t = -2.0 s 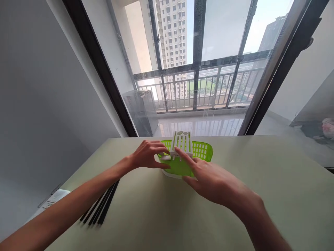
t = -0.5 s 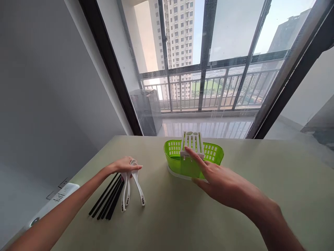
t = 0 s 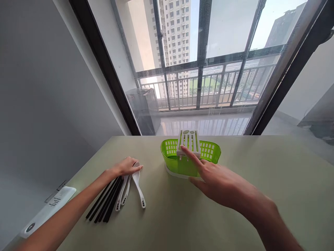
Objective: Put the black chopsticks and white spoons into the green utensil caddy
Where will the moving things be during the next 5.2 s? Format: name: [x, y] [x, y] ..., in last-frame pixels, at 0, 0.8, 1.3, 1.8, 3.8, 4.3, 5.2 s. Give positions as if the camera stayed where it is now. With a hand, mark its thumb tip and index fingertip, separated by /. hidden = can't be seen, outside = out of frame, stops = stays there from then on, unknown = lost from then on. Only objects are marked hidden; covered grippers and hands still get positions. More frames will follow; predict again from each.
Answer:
green utensil caddy: [189, 155] [189, 155] [171, 146] [144, 139] [136, 144] stops
left hand: [143, 167]/[134, 171] [187, 152]/[187, 134] [167, 146]/[169, 130] [137, 133]/[135, 126] [188, 176]/[202, 183] [189, 177]/[201, 179] [188, 174]/[199, 177]
right hand: [192, 176]/[184, 147] [194, 192]/[183, 165] [197, 197]/[187, 174] [191, 199]/[182, 177] [186, 209]/[188, 215] [184, 211]/[190, 222] [182, 207]/[187, 215]

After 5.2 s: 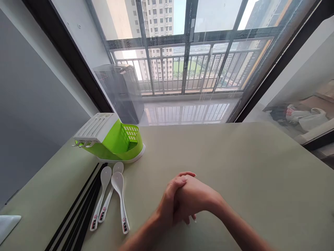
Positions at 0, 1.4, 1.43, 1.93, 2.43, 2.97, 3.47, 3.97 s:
bunch of black chopsticks: [81, 209] [81, 209] [81, 209] [81, 209] [81, 209] [79, 223] [72, 215] [63, 217]
left hand: [183, 177]/[193, 176] [182, 178]/[193, 177] [182, 178]/[192, 177] [179, 175]/[193, 184] [202, 204]/[214, 213] [207, 204]/[218, 211] [205, 204]/[217, 209] [203, 204]/[213, 209]
right hand: [178, 217]/[184, 226] [176, 218]/[186, 225] [177, 218]/[186, 224] [168, 222]/[178, 228] [109, 223]/[109, 226] [71, 222]/[85, 196] [58, 234]/[69, 207] outside/[56, 224]

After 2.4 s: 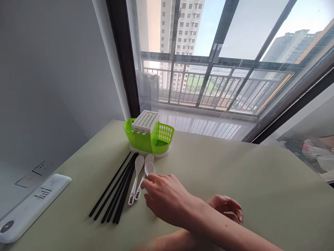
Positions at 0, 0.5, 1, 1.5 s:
bunch of black chopsticks: [117, 188] [115, 192] [107, 185] [102, 184]
right hand: [149, 194]/[148, 197] [111, 189]/[120, 172] [97, 197]/[105, 178] [102, 217]/[97, 188]

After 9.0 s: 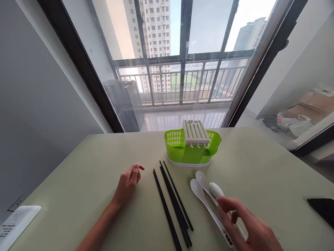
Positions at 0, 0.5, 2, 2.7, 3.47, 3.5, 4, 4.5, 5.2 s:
pair of black chopsticks: [177, 197] [177, 197] [170, 187] [140, 151] [152, 164] [152, 164] [154, 162] [177, 112] [162, 132]
left hand: [140, 167]/[144, 173] [143, 171]/[147, 182] [146, 175]/[150, 184] [144, 172]/[148, 170] [153, 178]/[157, 176] [153, 179]/[157, 176] [154, 179]/[157, 176] [150, 174]/[151, 172] [149, 174]/[151, 175]
right hand: [223, 213]/[218, 205] [181, 197]/[182, 198] [173, 188]/[172, 188] [136, 161]/[138, 167] [143, 153]/[146, 158] [143, 153]/[146, 158] [149, 145]/[151, 151] [203, 86]/[201, 92] [180, 108]/[183, 106]

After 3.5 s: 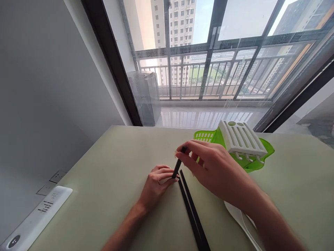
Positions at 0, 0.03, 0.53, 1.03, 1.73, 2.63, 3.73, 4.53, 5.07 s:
pair of black chopsticks: [178, 163] [178, 163] [181, 162] [253, 106] [215, 130] stops
pair of black chopsticks: [194, 208] [194, 208] [194, 208] [194, 208] [194, 208] [197, 198] [174, 157] [179, 163] [233, 107]
left hand: [178, 179]/[181, 176] [178, 179]/[181, 177] [178, 179]/[180, 176] [174, 173]/[173, 170] [173, 173]/[173, 174] [172, 172]/[173, 171] [174, 179]/[177, 177] [177, 181]/[179, 179] [172, 175]/[173, 174]
right hand: [178, 153]/[179, 159] [178, 153]/[179, 159] [187, 145]/[187, 152] [313, 62]/[285, 76] [226, 101]/[226, 99] [201, 204]/[198, 197] [170, 168]/[173, 174] [179, 151]/[184, 159] [255, 73]/[250, 86]

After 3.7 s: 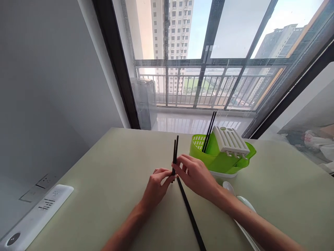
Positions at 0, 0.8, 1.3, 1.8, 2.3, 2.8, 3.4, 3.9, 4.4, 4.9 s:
pair of black chopsticks: [175, 158] [179, 162] [224, 114] [206, 132] stops
pair of black chopsticks: [190, 212] [190, 212] [190, 212] [190, 212] [190, 212] [185, 204] [186, 204] [174, 206] [183, 206] [182, 171]
left hand: [175, 177]/[177, 175] [177, 179]/[179, 178] [174, 172]/[174, 172] [174, 173]/[174, 174] [171, 169]/[170, 172] [170, 168]/[170, 171] [172, 170]/[171, 174] [164, 165]/[165, 168] [163, 163]/[164, 167] [173, 173]/[176, 173]
right hand: [173, 165]/[175, 171] [183, 147]/[187, 154] [240, 90]/[237, 99] [211, 115]/[213, 112] [193, 203]/[197, 206] [186, 205]/[185, 204] [187, 190]/[189, 195] [168, 197]/[174, 198] [180, 197]/[178, 192] [180, 170]/[183, 179]

